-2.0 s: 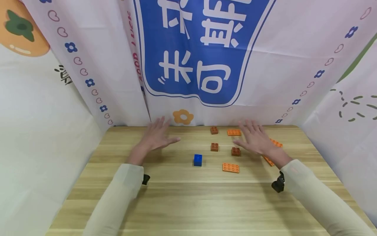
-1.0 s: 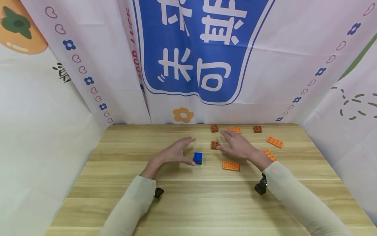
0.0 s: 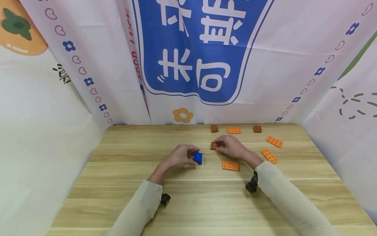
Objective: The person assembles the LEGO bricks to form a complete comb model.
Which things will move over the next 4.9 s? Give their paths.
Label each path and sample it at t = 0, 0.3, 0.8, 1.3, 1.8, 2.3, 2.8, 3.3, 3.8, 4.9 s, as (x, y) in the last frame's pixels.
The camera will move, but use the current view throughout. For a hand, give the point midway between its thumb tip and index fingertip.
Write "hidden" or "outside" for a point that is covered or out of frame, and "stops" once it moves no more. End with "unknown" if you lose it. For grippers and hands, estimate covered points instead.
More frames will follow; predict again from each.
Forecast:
brown square LEGO brick: (214, 146) (214, 145) (212, 145) (207, 148) (202, 151) stops
right hand: (209, 145) (209, 145) (208, 145) (202, 149) (198, 152) (195, 153) (195, 153) (195, 152) (203, 152) (219, 165)

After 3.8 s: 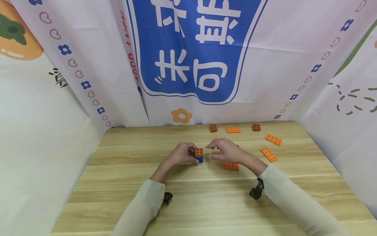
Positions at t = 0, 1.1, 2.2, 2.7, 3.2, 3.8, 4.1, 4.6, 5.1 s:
flat orange LEGO plate: (231, 166) (230, 164) (227, 160) (220, 156) (213, 151) (208, 149) (206, 149) stops
right hand: (202, 152) (219, 164) (217, 162) (212, 157) (205, 152) (199, 150) (197, 150) stops

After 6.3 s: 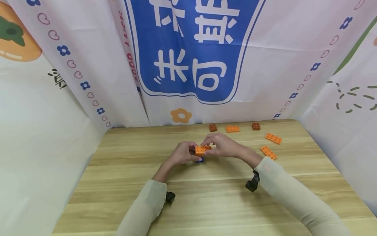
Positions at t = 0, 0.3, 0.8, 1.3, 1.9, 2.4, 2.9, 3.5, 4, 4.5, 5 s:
brown square LEGO brick: hidden hidden hidden (234, 148) (234, 148) (235, 148) (235, 148) (232, 145) (226, 143) (219, 143) (211, 142)
right hand: (197, 150) (202, 148) (213, 144) (224, 144) (229, 147) (230, 148) (231, 148) (227, 145) (222, 143) (215, 144) (207, 143)

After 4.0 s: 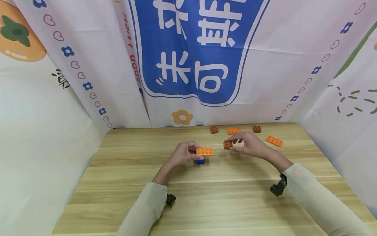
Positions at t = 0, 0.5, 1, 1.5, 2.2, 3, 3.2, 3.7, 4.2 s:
brown square LEGO brick: (227, 145) (220, 145) (213, 144) (207, 145) (202, 148) stops
right hand: (223, 145) (216, 145) (208, 145) (202, 146) (198, 148) stops

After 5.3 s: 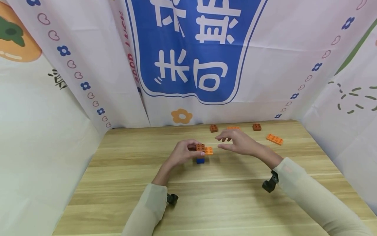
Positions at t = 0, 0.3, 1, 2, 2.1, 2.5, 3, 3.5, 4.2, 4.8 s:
flat orange LEGO plate: (270, 154) (270, 154) (270, 154) (270, 154) (270, 154) (270, 154) (270, 153) (269, 152) (265, 152) (257, 151)
right hand: (211, 143) (215, 143) (229, 146) (253, 148) (254, 148) (257, 150) (260, 152) (260, 152) (257, 152) (248, 151)

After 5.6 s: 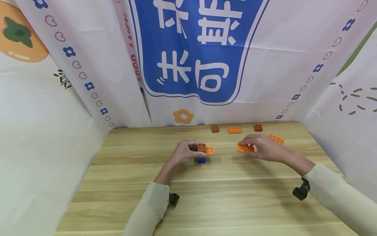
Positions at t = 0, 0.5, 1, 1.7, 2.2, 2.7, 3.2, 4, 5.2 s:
flat orange LEGO plate: (246, 149) (235, 148) (229, 148) (218, 146) (210, 145) (207, 145) stops
right hand: (237, 150) (226, 149) (220, 150) (210, 147) (202, 147) (199, 147) stops

